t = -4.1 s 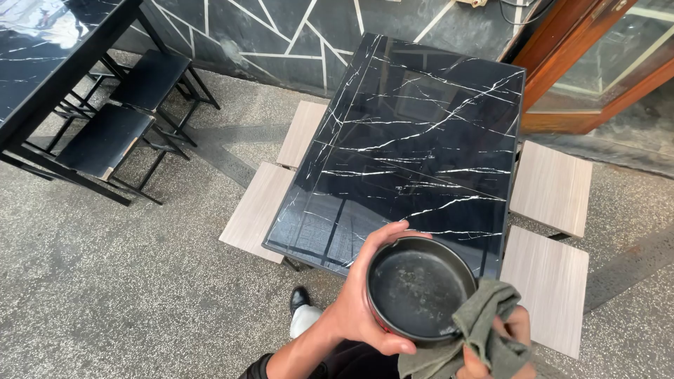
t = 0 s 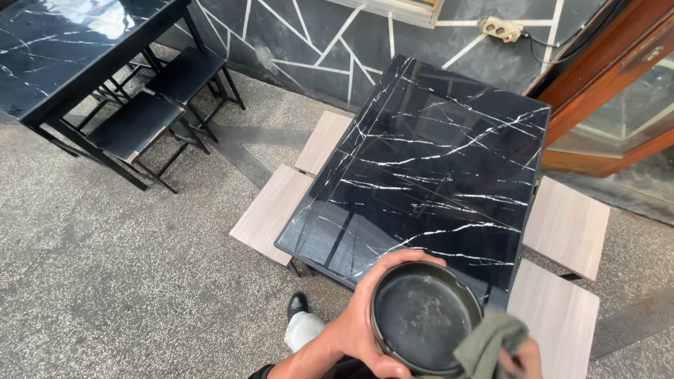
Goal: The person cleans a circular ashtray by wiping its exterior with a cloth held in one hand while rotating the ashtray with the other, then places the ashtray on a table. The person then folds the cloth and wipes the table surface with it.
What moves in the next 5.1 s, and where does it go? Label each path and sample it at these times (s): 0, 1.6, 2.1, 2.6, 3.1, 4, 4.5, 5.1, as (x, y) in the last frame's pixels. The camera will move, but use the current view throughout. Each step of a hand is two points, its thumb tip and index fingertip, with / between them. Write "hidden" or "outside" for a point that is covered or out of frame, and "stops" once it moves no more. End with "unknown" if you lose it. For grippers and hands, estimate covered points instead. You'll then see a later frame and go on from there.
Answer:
round black ashtray with red lettering: (425, 318) (418, 318) (410, 309) (407, 319) (376, 292) (393, 298) (398, 293) (397, 276)
olive green cloth: (489, 343) hidden (482, 329) (468, 326) (438, 337) (458, 342) (465, 321) (459, 307)
left hand: (404, 376)/(421, 259) outside/(409, 262) (408, 368)/(397, 250) outside/(387, 251) (344, 326)/(379, 243) (369, 341)/(390, 239) (378, 338)/(389, 229) (395, 326)/(392, 231)

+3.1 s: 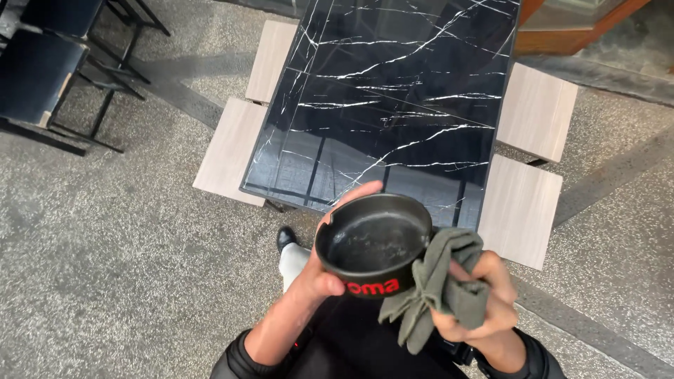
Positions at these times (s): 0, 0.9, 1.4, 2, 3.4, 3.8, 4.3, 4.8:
round black ashtray with red lettering: (375, 244) (394, 252) (400, 246) (398, 225) (400, 227) (402, 225) (393, 216) (401, 215)
olive green cloth: (442, 282) (464, 285) (473, 265) (468, 250) (415, 290) (447, 259) (424, 267) (435, 267)
left hand: (339, 289)/(377, 185) (367, 305)/(390, 181) (377, 300)/(389, 170) (397, 283)/(392, 172) (398, 284)/(398, 176) (397, 289)/(387, 166) (388, 273)/(391, 179) (392, 278)/(385, 175)
right hand: (437, 281)/(453, 250) (449, 287)/(464, 264) (458, 274)/(468, 247) (448, 276)/(470, 247) (426, 288)/(432, 263) (434, 273)/(452, 241) (421, 278)/(435, 254) (427, 269)/(446, 234)

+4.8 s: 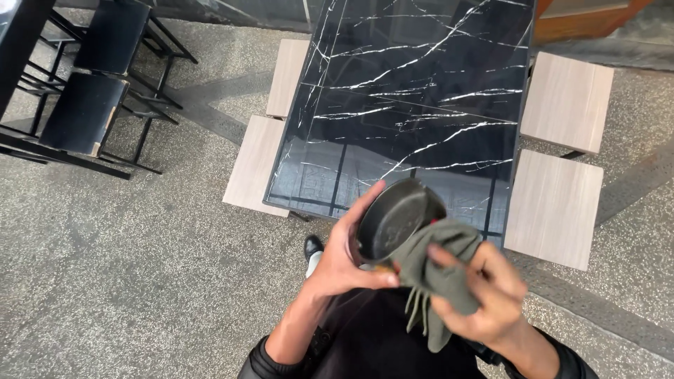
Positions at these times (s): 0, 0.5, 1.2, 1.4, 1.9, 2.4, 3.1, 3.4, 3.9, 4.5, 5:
round black ashtray with red lettering: (400, 221) (394, 231) (381, 233) (382, 227) (387, 224) (390, 233) (392, 220) (385, 238) (383, 213) (386, 232) (388, 228)
olive green cloth: (439, 270) (428, 279) (437, 266) (405, 285) (420, 279) (452, 256) (442, 261) (448, 265) (431, 249) (439, 266) (429, 274)
left hand: (394, 281)/(384, 185) (382, 294)/(392, 192) (372, 282)/(377, 188) (378, 270)/(371, 186) (382, 273)/(374, 182) (381, 289)/(362, 170) (391, 275)/(363, 171) (370, 294)/(375, 179) (389, 264)/(363, 173) (380, 281)/(377, 185) (390, 276)/(371, 183)
right hand: (433, 272)/(446, 235) (431, 283)/(443, 248) (428, 283)/(439, 247) (410, 298)/(415, 260) (423, 277)/(435, 241) (439, 262)/(454, 233) (433, 264)/(450, 233) (441, 266)/(454, 247) (418, 269)/(430, 235) (427, 276)/(445, 246) (425, 272)/(443, 243)

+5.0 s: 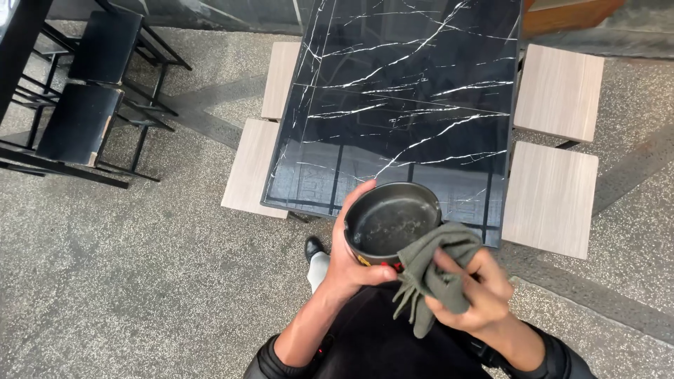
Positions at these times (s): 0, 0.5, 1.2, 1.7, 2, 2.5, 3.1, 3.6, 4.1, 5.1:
round black ashtray with red lettering: (392, 224) (393, 221) (392, 233) (392, 223) (404, 215) (406, 216) (404, 214) (415, 213) (408, 231) (386, 218)
olive green cloth: (436, 270) (441, 263) (445, 266) (422, 275) (423, 252) (408, 264) (415, 257) (437, 242) (451, 251) (444, 246)
left hand: (396, 272)/(373, 181) (388, 264)/(368, 174) (387, 290)/(376, 186) (388, 263)/(373, 189) (359, 233)/(400, 197) (375, 241)/(399, 188) (378, 241)/(396, 188) (391, 255)/(388, 166) (408, 285)/(412, 183) (378, 256)/(379, 198)
right hand: (432, 268)/(449, 238) (436, 262)/(449, 233) (438, 277)/(452, 252) (419, 284)/(434, 251) (420, 257)/(429, 230) (411, 273)/(416, 240) (412, 264)/(423, 238) (424, 257)/(443, 233) (431, 265)/(456, 229) (429, 248)/(448, 225)

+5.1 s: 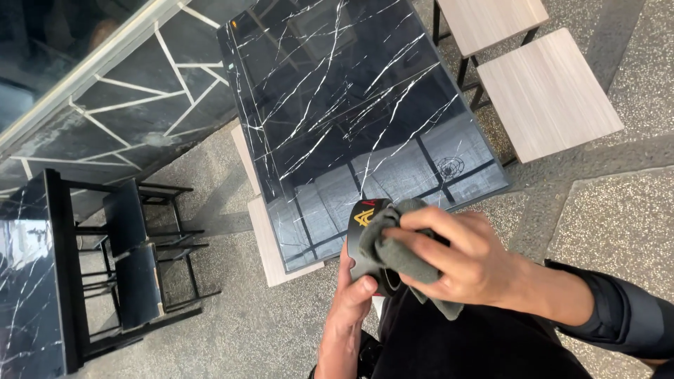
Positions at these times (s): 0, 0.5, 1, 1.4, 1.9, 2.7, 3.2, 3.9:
round black ashtray with red lettering: (372, 242) (370, 239) (378, 254) (380, 260) (372, 252) (374, 252) (379, 270) (381, 258)
olive green cloth: (404, 251) (408, 265) (434, 269) (426, 256) (412, 283) (411, 293) (426, 280) (409, 296)
left hand: (367, 281)/(367, 225) (343, 295)/(367, 213) (381, 312)/(362, 207) (381, 304)/(371, 215) (360, 301)/(365, 226) (361, 306)/(366, 216) (387, 339)/(378, 210) (352, 286)/(383, 238)
right hand: (396, 257)/(397, 232) (393, 293)/(394, 254) (405, 271)/(407, 229) (409, 259)/(409, 224) (409, 303)/(400, 269) (406, 313)/(395, 285) (417, 298)/(406, 263) (414, 317)/(390, 306)

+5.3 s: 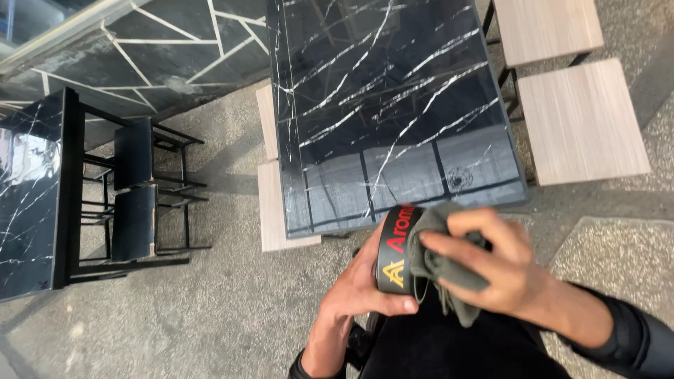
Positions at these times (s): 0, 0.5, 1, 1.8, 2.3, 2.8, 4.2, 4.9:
olive green cloth: (447, 258) (437, 270) (436, 260) (436, 263) (439, 265) (436, 264) (422, 272) (438, 261)
left hand: (408, 312)/(413, 215) (411, 305)/(383, 197) (420, 316)/(401, 207) (405, 314)/(400, 210) (398, 295)/(393, 215) (383, 265)/(401, 240) (378, 251)/(407, 232) (379, 266)/(393, 202)
right hand: (441, 276)/(432, 246) (426, 285)/(420, 252) (428, 267)/(421, 232) (425, 283)/(419, 249) (428, 275)/(419, 236) (424, 273)/(418, 244) (420, 284)/(411, 258) (423, 258)/(418, 222)

